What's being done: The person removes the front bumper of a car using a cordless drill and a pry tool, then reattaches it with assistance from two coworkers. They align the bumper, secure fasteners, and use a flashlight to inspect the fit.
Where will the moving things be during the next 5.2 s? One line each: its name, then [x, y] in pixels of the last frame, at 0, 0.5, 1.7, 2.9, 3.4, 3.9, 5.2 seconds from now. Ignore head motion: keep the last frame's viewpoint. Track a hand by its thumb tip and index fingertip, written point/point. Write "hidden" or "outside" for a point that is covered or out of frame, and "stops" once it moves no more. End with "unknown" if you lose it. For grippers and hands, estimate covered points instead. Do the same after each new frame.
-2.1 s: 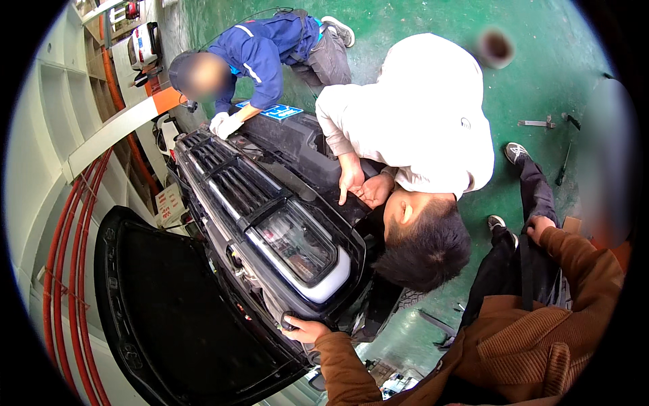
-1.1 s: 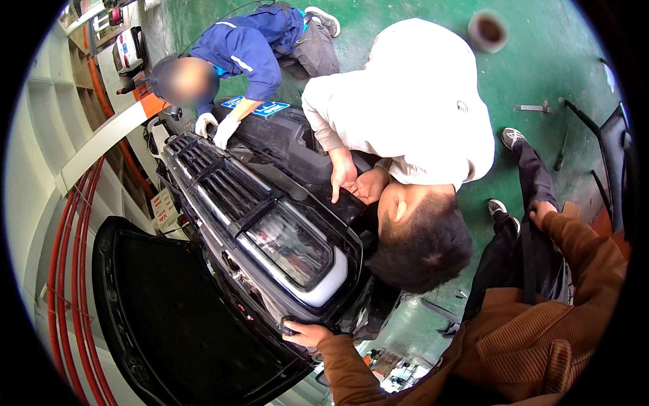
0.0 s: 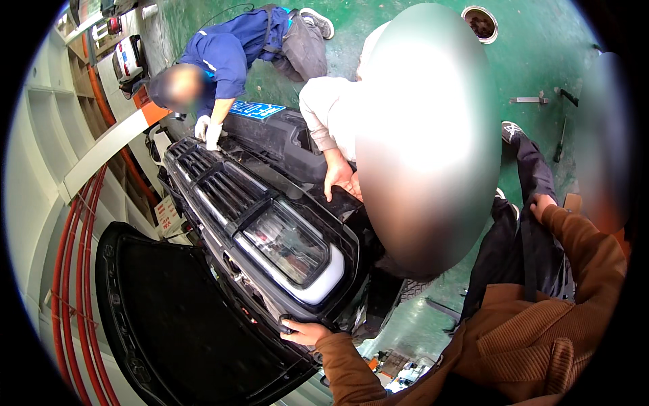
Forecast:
metal pry tool: [528, 99] [528, 99] [528, 99] [537, 161] [478, 209] [439, 230] [426, 219]
black headlamp flashlight with strap: [287, 324] [286, 325] hidden [277, 311] [280, 309] [277, 309] [253, 287]
left hand: [283, 321]/[281, 328] [283, 320]/[280, 325] [337, 196]/[321, 198] [273, 305]/[273, 315] [278, 305]/[278, 308] [273, 305]/[276, 307] [249, 279]/[251, 292]
right hand: [532, 205]/[535, 201] [535, 203]/[537, 199] [519, 111]/[521, 108] [547, 171]/[545, 166] [505, 196]/[509, 196] [471, 222]/[466, 213] [467, 219]/[453, 222]

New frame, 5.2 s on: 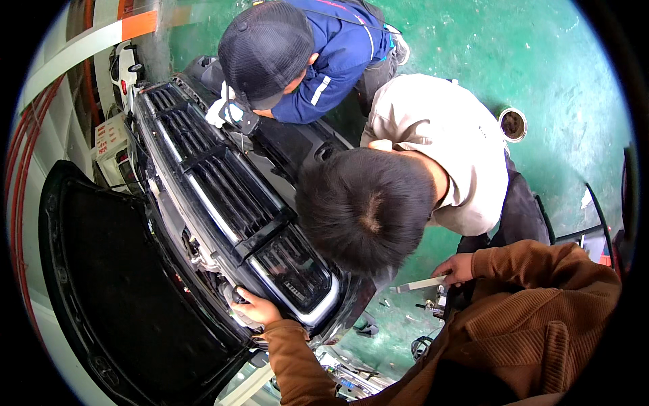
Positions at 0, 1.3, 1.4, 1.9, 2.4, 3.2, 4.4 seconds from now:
metal pry tool: [427, 283] [418, 290] [419, 291] [427, 289] [430, 284] [446, 269] hidden
black headlamp flashlight with strap: [239, 294] [241, 296] [240, 296] [241, 297] [244, 295] [252, 286] [253, 284]
left hand: [239, 288]/[233, 296] [241, 290]/[232, 301] [242, 291]/[233, 300] [242, 292]/[234, 300] [243, 288]/[236, 300] [246, 279]/[244, 287] [245, 280]/[246, 289]
right hand: [446, 284]/[432, 279] [441, 288]/[428, 284] [442, 289]/[429, 284] [446, 287]/[433, 284] [445, 283]/[435, 281] [461, 272]/[455, 264] [515, 231]/[515, 217]

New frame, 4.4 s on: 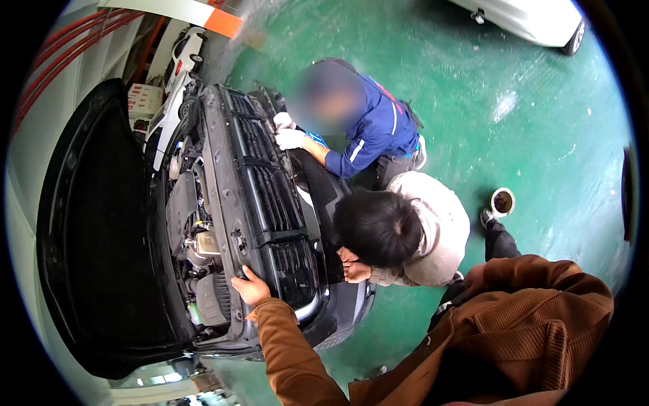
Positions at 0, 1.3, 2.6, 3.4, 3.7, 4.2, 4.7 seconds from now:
metal pry tool: hidden [475, 304] [405, 339] [368, 341] [382, 331] [354, 305] [330, 261]
black headlamp flashlight with strap: [246, 275] [238, 279] [244, 265] [241, 270] [278, 275] [280, 278] [282, 282]
left hand: [244, 267]/[236, 278] [240, 271]/[230, 283] [244, 259]/[236, 269] [233, 268]/[242, 270] [285, 273]/[279, 275] [279, 278]/[276, 279] [286, 280]/[282, 281]
right hand: [468, 298]/[470, 291] [486, 296]/[489, 292] [417, 341]/[415, 335] [376, 348]/[376, 344] [389, 340]/[389, 336] [364, 317]/[362, 309] [340, 280]/[338, 267]

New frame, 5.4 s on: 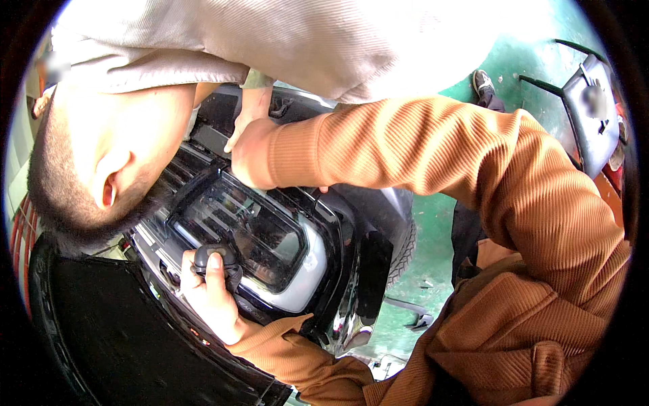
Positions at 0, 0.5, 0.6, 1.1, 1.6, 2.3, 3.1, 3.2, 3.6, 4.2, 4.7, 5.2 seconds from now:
metal pry tool: [264, 171] [244, 170] [240, 170] [219, 204] [206, 216] [287, 161] [300, 175] [300, 174] [297, 183] hidden hidden [299, 176]
black headlamp flashlight with strap: [213, 260] [210, 261] [210, 261] [212, 260] [212, 259] [211, 261] [176, 274] [174, 276] [182, 278] stops
left hand: [215, 253]/[213, 261] [213, 253]/[213, 259] [210, 252]/[210, 258] [213, 253]/[213, 257] [212, 249]/[213, 256] [209, 257]/[213, 261] [165, 273]/[166, 267] [159, 280]/[168, 269] [171, 278]/[171, 262] [171, 276]/[170, 261] [169, 274]/[170, 260] [167, 278]/[165, 263]
right hand: [229, 161]/[249, 173] [242, 206]/[241, 190] [244, 204]/[236, 188] [223, 215]/[233, 212] [221, 221]/[231, 218] [280, 129]/[271, 134] [300, 146]/[293, 159] [299, 147]/[295, 161] [293, 159]/[289, 172] [239, 214]/[248, 213] [236, 228]/[241, 225] [297, 146]/[289, 152]

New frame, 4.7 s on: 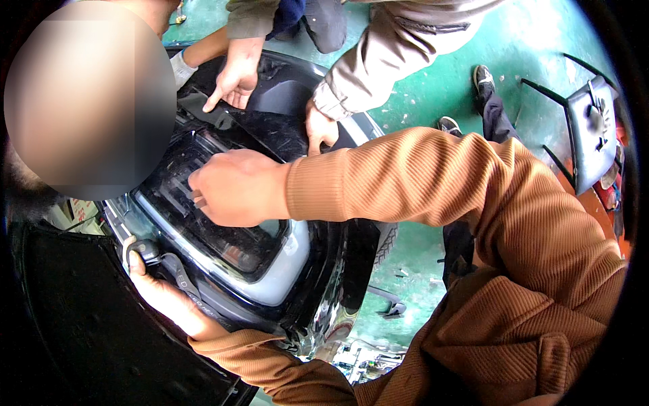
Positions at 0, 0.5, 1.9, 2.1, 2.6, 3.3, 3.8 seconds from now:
metal pry tool: hidden [288, 142] [272, 139] [270, 144] [298, 154] [294, 169] [305, 157]
black headlamp flashlight with strap: [143, 253] [143, 258] [141, 261] [143, 257] [144, 257] [146, 265] [145, 267]
right hand: [208, 201]/[213, 198] [289, 106]/[279, 113] [268, 114]/[261, 127] [268, 111]/[259, 123] [301, 110]/[291, 126] [296, 152]/[292, 167] [314, 123]/[307, 139]

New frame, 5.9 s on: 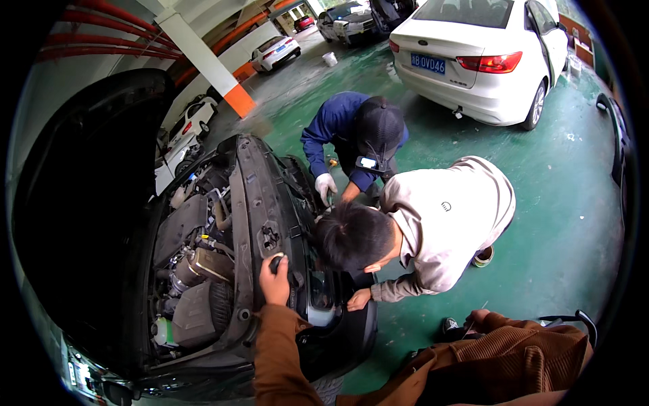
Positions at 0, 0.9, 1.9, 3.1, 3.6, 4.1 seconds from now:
metal pry tool: [474, 323] [479, 321] [474, 356] [421, 379] [397, 367] [370, 296]
black headlamp flashlight with strap: [277, 265] [375, 380] [319, 361] [313, 266] [319, 266] [325, 272]
left hand: [284, 260]/[280, 258] [365, 379]/[374, 375] [312, 358]/[323, 360] [323, 267]/[313, 262] [327, 267]/[320, 263] [330, 276]/[325, 271]
right hand: [469, 315]/[467, 319] [474, 308]/[477, 309] [474, 350]/[473, 353] [419, 384]/[419, 383] [396, 374]/[395, 376] [376, 308]/[374, 308]

